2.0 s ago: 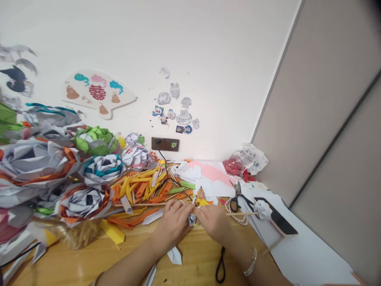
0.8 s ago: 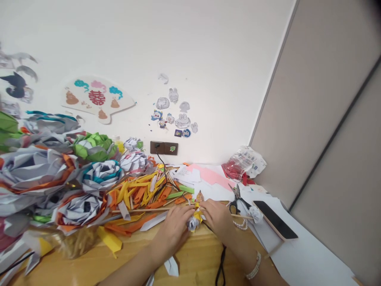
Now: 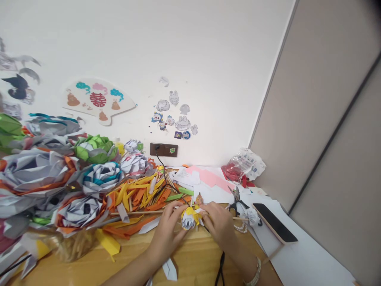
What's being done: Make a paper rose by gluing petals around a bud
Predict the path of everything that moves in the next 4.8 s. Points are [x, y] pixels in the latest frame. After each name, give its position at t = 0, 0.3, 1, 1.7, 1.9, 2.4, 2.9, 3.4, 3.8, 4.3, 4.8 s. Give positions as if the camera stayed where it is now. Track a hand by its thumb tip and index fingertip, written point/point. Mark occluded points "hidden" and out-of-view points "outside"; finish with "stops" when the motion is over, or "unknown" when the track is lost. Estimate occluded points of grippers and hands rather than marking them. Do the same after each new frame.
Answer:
small yellow and white paper rose: [189, 219] [191, 220] [192, 223] [193, 224] [193, 224] [193, 222] [193, 222] [194, 223] [193, 222] [193, 221] [194, 225]
white paper flower on a wooden stick: [251, 217] [264, 215] [263, 223] [263, 230] [261, 226] [256, 221] [256, 221] [256, 221] [259, 228] [261, 230] [255, 221]
left hand: [184, 224]/[188, 209] [180, 224]/[189, 209] [180, 226]/[192, 211] [183, 225]/[193, 213] [181, 226]/[192, 213] [182, 225]/[191, 211] [182, 225]/[192, 212] [183, 225]/[193, 213] [183, 223]/[192, 211] [183, 222]/[191, 211] [181, 223]/[195, 213]
right hand: [204, 212]/[199, 209] [203, 211]/[197, 200] unknown

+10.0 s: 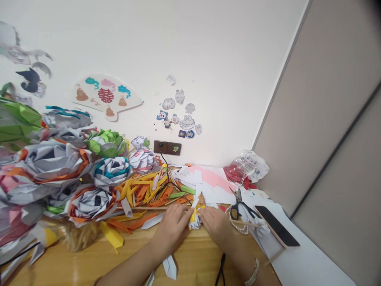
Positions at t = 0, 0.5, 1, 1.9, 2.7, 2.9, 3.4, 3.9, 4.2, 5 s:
white paper flower on a wooden stick: [260, 227] [258, 229] [262, 222] [261, 232] [268, 230] [265, 232] [265, 229] [263, 229] [266, 230] [261, 225]
left hand: [183, 221]/[194, 210] [185, 225]/[195, 203] [188, 234]/[196, 215] [189, 230]/[195, 213] [185, 227]/[195, 212] stops
right hand: [201, 214]/[197, 215] [202, 214]/[196, 206] [201, 216]/[197, 216] [201, 214]/[197, 211] [201, 216]/[195, 213] [200, 215]/[197, 214] [201, 217]/[203, 221] [200, 216]/[198, 216] [200, 218]/[196, 215] [201, 215]/[202, 216]

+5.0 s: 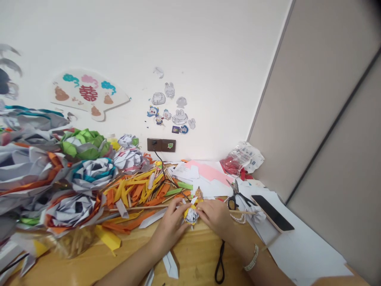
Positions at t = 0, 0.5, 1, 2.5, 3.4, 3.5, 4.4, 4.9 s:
small yellow and white paper rose: [191, 214] [191, 213] [192, 215] [192, 215] [186, 206] [186, 207] [186, 212] [185, 208]
white paper flower on a wooden stick: [257, 214] [255, 214] [257, 217] [255, 216] [261, 208] [260, 205] [251, 205] [244, 201]
left hand: [184, 222]/[192, 206] [184, 220]/[191, 205] [184, 220]/[192, 205] [184, 220]/[191, 205] [183, 212]/[184, 197] [184, 214]/[183, 199] [180, 221]/[187, 201] [180, 218]/[187, 199]
right hand: [198, 209]/[199, 211] [198, 210]/[195, 209] [198, 209]/[196, 207] [199, 209]/[195, 208] [198, 210]/[195, 203] [198, 209]/[196, 206] [194, 213]/[195, 217] [199, 201]/[196, 204]

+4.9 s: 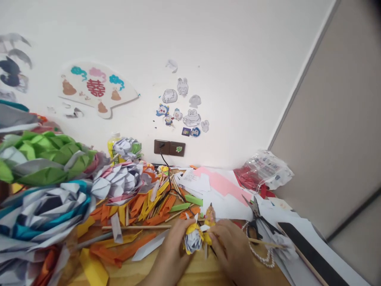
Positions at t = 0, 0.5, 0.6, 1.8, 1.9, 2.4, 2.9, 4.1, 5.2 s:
small yellow and white paper rose: [194, 238] [195, 242] [196, 244] [197, 246] [197, 246] [196, 243] [196, 244] [198, 240] [197, 243]
white paper flower on a wooden stick: [285, 248] [276, 236] [279, 244] [292, 253] [285, 251] [275, 240] [282, 244] [287, 265] [296, 262]
left hand: [187, 248]/[196, 223] [190, 247]/[199, 228] [189, 249]/[200, 229] [188, 251]/[200, 231] [187, 251]/[199, 231] [185, 251]/[197, 229] [187, 250]/[198, 228] [188, 248]/[199, 224] [192, 253]/[195, 224]
right hand: [214, 233]/[210, 236] [203, 233]/[201, 235] [203, 233]/[200, 236] [202, 233]/[202, 234] [202, 231]/[203, 231] [205, 233]/[202, 237] [205, 234]/[201, 233] [210, 223]/[203, 214] [204, 229]/[199, 231]

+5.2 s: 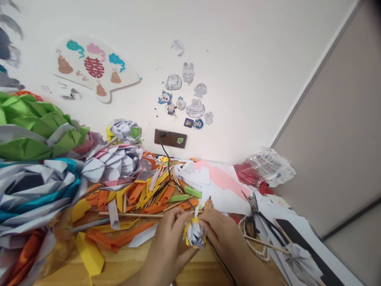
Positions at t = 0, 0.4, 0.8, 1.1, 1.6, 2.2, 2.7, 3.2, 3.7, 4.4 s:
small yellow and white paper rose: [195, 234] [194, 231] [195, 234] [195, 234] [197, 235] [198, 236] [195, 231] [195, 230] [192, 225] [197, 233]
white paper flower on a wooden stick: [299, 260] [300, 251] [303, 240] [299, 233] [307, 234] [295, 231] [276, 233] [285, 227] [275, 245] [291, 225]
left hand: [188, 243]/[193, 215] [184, 242]/[197, 214] [184, 243]/[199, 213] [184, 243]/[199, 213] [183, 244]/[201, 216] [183, 246]/[201, 222] [183, 243]/[197, 219] [184, 242]/[197, 218] [192, 234]/[192, 213] [194, 244]/[199, 219]
right hand: [203, 221]/[197, 222] [201, 222]/[198, 232] [204, 224]/[202, 230] [201, 227]/[204, 232] [203, 225]/[205, 233] [203, 225]/[205, 229] [204, 221]/[204, 226] [206, 223]/[201, 224] [215, 216]/[203, 213] [205, 226]/[198, 225]

